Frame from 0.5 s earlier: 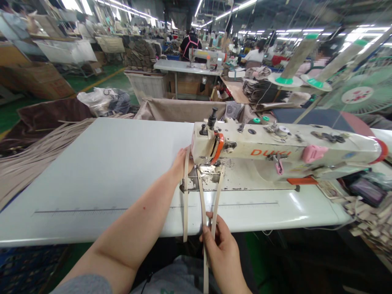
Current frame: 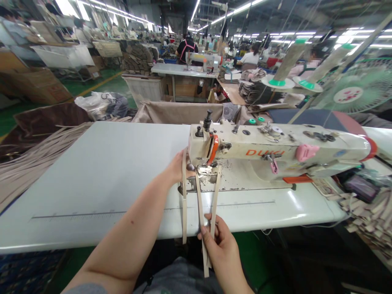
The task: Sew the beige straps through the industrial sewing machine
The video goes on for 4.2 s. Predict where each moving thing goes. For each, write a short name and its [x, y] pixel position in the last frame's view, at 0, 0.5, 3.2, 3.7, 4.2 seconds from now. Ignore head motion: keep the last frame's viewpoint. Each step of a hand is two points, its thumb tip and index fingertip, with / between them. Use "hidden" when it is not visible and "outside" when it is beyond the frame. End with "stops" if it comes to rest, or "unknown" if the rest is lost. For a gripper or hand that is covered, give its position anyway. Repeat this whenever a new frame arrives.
beige strap: [202, 216] [199, 201] hidden hidden hidden
beige strap: [213, 219] [217, 222] [202, 220] [201, 220] [201, 215]
left hand: [194, 172]/[198, 155] [195, 181]/[195, 156] [193, 159]/[198, 155] unknown
right hand: [202, 223]/[204, 216] [215, 225]/[206, 235] [201, 226]/[202, 213] stops

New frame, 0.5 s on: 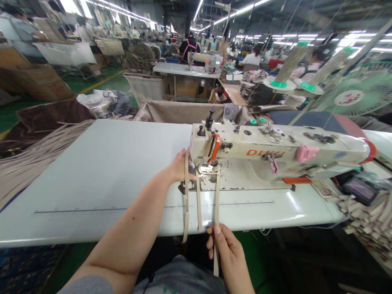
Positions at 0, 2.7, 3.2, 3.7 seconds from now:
beige strap: [217, 220] [201, 219] [201, 219] [201, 214]
left hand: [195, 180]/[196, 156] [194, 158]/[199, 154] unknown
right hand: [214, 224]/[206, 234] [201, 224]/[202, 212] stops

